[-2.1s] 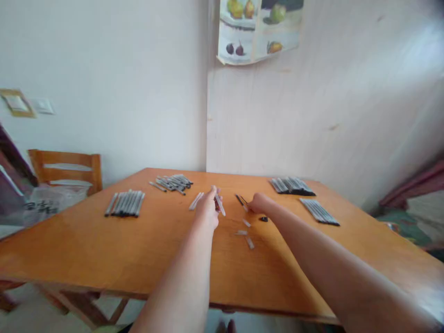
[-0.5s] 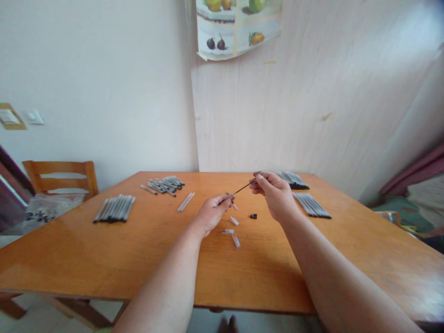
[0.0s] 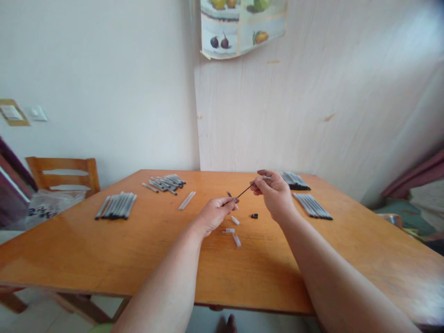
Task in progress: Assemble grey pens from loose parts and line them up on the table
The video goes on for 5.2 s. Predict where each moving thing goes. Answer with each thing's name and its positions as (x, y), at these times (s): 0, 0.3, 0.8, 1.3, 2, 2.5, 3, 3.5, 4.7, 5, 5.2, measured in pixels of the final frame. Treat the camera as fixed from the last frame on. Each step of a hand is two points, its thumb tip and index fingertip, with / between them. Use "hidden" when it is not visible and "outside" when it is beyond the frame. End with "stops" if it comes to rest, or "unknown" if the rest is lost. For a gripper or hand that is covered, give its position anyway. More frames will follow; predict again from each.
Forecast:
black ink refill: (243, 191) (235, 198) hidden hidden hidden hidden hidden hidden hidden hidden hidden
small black end plug: (255, 216) (255, 216) (255, 216) (256, 214) (254, 201) (251, 198) (246, 198) (242, 201) (239, 203) stops
right hand: (258, 179)/(259, 173) (253, 181)/(247, 180) (261, 210)/(256, 209) (259, 215)/(257, 215) (256, 202)/(254, 200) (252, 200)/(253, 199) (249, 200)/(249, 197) (245, 202)/(244, 200) (243, 205)/(242, 201) stops

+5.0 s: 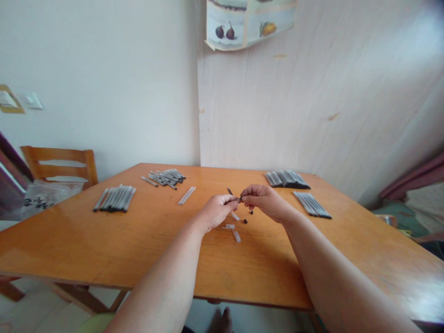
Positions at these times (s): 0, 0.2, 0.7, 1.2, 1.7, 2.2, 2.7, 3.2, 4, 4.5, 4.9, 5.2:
grey pen barrel: (231, 201) (231, 201) (231, 202) (231, 200) (228, 201) (222, 190) stops
small black end plug: (240, 200) (240, 200) (240, 201) (240, 200) (228, 183) hidden hidden hidden hidden hidden hidden hidden
left hand: (240, 203)/(242, 207) (240, 203)/(241, 208) (242, 206)/(245, 205) (242, 202)/(244, 206) (231, 191)/(233, 189) (217, 181)/(217, 183) (211, 180)/(213, 182) (214, 183)/(213, 183) (210, 183)/(208, 181) stops
right hand: (244, 201)/(243, 199) (244, 201)/(243, 200) (240, 197)/(247, 207) (243, 197)/(243, 199) (241, 190)/(242, 200) (229, 207)/(232, 209) (231, 201)/(233, 209) (229, 201)/(231, 209) (232, 201)/(234, 201) (233, 200)/(235, 200) (234, 197)/(235, 204) (235, 196)/(235, 207)

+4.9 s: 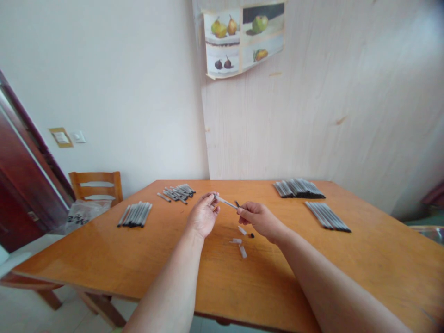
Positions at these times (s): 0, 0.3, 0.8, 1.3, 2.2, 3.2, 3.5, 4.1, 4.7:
grey pen barrel: (228, 203) (227, 204) (233, 195) (225, 200) (214, 198) (220, 199) (221, 199) stops
small black end plug: hidden hidden (222, 186) (215, 193) (200, 191) (204, 190) (207, 191) stops
clear pen cap: (242, 230) (242, 230) (242, 230) (242, 230) (242, 226) (238, 211) stops
left hand: (213, 198)/(212, 196) (213, 198)/(211, 195) (215, 196)/(217, 192) (232, 205)/(234, 204) (219, 197)/(218, 199) (222, 199)/(222, 201) (226, 199)/(226, 202) (228, 201)/(226, 205) (229, 202)/(227, 206)
right hand: (238, 210)/(240, 217) (238, 210)/(240, 221) (245, 203)/(244, 212) (238, 208)/(240, 216) (244, 227)/(245, 228) (238, 211)/(240, 213) stops

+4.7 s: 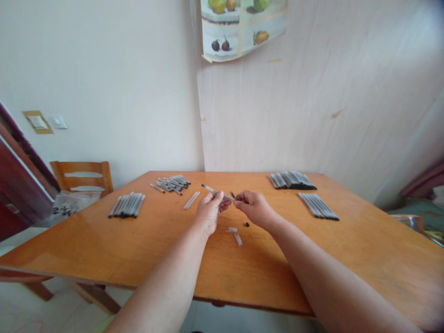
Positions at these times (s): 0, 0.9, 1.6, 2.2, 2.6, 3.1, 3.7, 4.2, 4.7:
grey pen barrel: (218, 192) (219, 190) (247, 190) (247, 183) (288, 180) (306, 198) hidden hidden hidden
small black end plug: (203, 185) (206, 180) (241, 192) hidden hidden hidden hidden hidden hidden
clear pen cap: (235, 202) (233, 199) (235, 188) (236, 178) hidden hidden hidden hidden hidden
left hand: (225, 192)/(223, 196) (227, 192)/(226, 192) (230, 200)/(232, 196) (222, 197)/(219, 187) (220, 197)/(218, 190) (220, 197)/(219, 192) stops
right hand: (236, 203)/(236, 204) (237, 203)/(237, 204) (248, 187)/(247, 194) (257, 186)/(259, 191) (290, 182)/(291, 187) (315, 203)/(316, 208) (316, 213)/(318, 214) (311, 210)/(306, 211) (313, 212)/(309, 215)

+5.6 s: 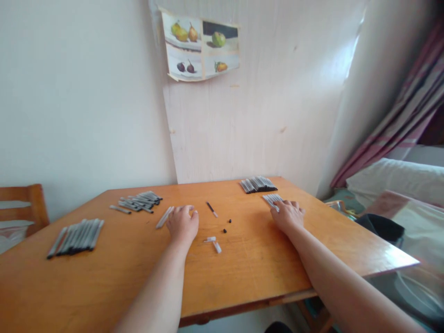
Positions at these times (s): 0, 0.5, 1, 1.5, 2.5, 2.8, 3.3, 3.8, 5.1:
grey pen barrel: (165, 218) (165, 218) (180, 214) (184, 210) (182, 203) (183, 204) (182, 204) (183, 203) (204, 209)
black ink refill: hidden hidden hidden hidden (211, 208) (211, 209) (210, 208) (229, 193) (220, 199)
left hand: (194, 212)/(193, 209) (188, 217)/(180, 214) (183, 221)/(180, 218) (182, 216)/(183, 212) (188, 203)/(188, 201) (188, 204)/(188, 202) (187, 204)/(188, 203) (188, 204)/(190, 203) (208, 212)/(211, 208)
right hand: (274, 208)/(274, 205) (271, 207)/(271, 205) (271, 207)/(270, 204) (269, 208)/(268, 203) (216, 215)/(220, 213) (215, 217)/(221, 218) (218, 213)/(220, 213) (234, 199)/(231, 197) (235, 189)/(233, 187)

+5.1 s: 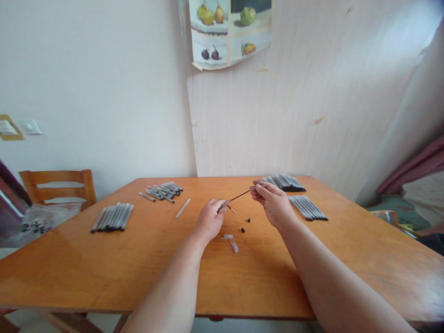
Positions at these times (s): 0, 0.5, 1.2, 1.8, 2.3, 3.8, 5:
black ink refill: (240, 195) (238, 198) (226, 202) hidden hidden (234, 208) hidden
small black end plug: (243, 229) (243, 229) (243, 229) (243, 229) (243, 229) (239, 207) (238, 209)
left hand: (226, 208)/(230, 203) (229, 210)/(234, 206) (226, 208)/(229, 201) (223, 206)/(222, 202) (223, 206)/(224, 203) (233, 213)/(235, 213) (235, 214)/(236, 215)
right hand: (258, 186)/(255, 184) (253, 189)/(254, 189) (245, 210)/(243, 210) (236, 233)/(234, 233) (247, 225)/(249, 226) (242, 209)/(242, 207) (242, 211)/(240, 208)

